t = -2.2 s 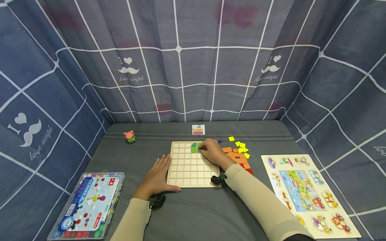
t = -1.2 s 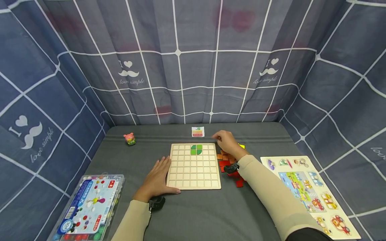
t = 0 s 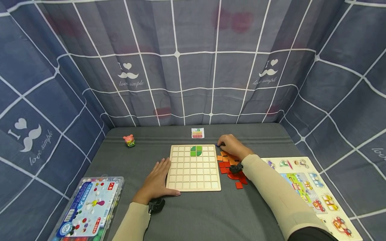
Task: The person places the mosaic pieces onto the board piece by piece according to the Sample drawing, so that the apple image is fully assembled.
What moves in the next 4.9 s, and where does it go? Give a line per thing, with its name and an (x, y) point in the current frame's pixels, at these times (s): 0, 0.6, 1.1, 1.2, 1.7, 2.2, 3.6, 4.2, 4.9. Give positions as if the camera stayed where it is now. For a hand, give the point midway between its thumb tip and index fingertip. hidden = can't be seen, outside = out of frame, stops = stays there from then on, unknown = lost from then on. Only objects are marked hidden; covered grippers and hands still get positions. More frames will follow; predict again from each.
dark blue mosaic piece: (219, 146) (219, 146) (219, 147) (219, 147) (214, 148) (208, 150) (187, 155) stops
right hand: (219, 147) (217, 147) (217, 148) (217, 148) (213, 148) (206, 151) (185, 156) stops

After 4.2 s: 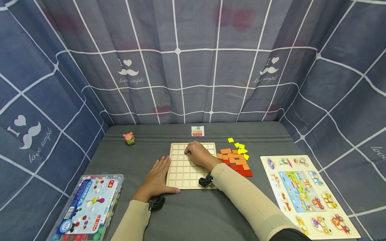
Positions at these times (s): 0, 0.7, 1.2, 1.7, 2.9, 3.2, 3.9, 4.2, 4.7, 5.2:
right hand: (184, 154) (186, 153) (187, 152) (187, 152) (225, 139) (235, 137) (240, 147) (239, 153) stops

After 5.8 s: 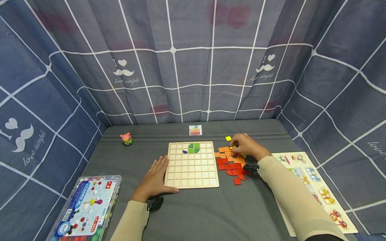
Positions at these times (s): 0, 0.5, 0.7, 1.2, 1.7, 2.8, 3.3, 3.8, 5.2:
yellow rounded-corner mosaic piece: (233, 147) (221, 147) (214, 148) (200, 152) (189, 154) (171, 157) stops
right hand: (232, 149) (219, 149) (213, 150) (197, 154) (186, 156) (168, 157) (168, 158) (169, 158) (206, 147)

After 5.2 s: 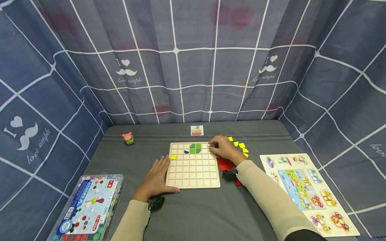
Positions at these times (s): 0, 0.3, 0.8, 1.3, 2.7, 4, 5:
yellow square mosaic piece: (230, 139) (230, 139) (230, 140) (231, 141) (229, 141) (198, 148) (182, 157)
right hand: (207, 147) (217, 144) (224, 142) (228, 142) (228, 141) (196, 149) (179, 157)

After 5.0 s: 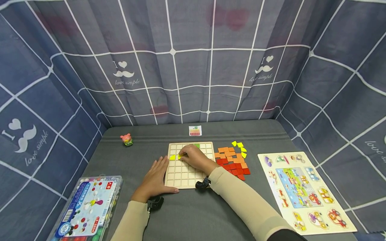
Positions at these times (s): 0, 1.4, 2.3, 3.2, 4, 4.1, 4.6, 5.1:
right hand: (177, 158) (175, 157) (204, 146) (232, 142) stops

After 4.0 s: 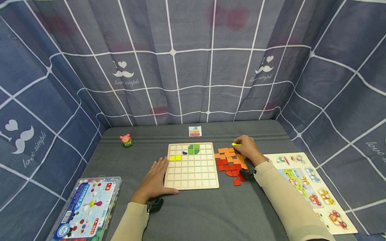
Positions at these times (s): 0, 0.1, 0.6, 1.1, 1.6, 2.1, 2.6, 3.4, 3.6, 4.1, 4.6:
yellow square mosaic piece: (235, 144) (235, 144) (235, 144) (234, 144) (232, 143) (227, 144) (220, 146) (207, 150) (202, 151) (192, 154) (185, 158)
right hand: (233, 145) (233, 145) (233, 144) (232, 143) (230, 143) (225, 144) (218, 146) (204, 151) (199, 152) (190, 155) (183, 159)

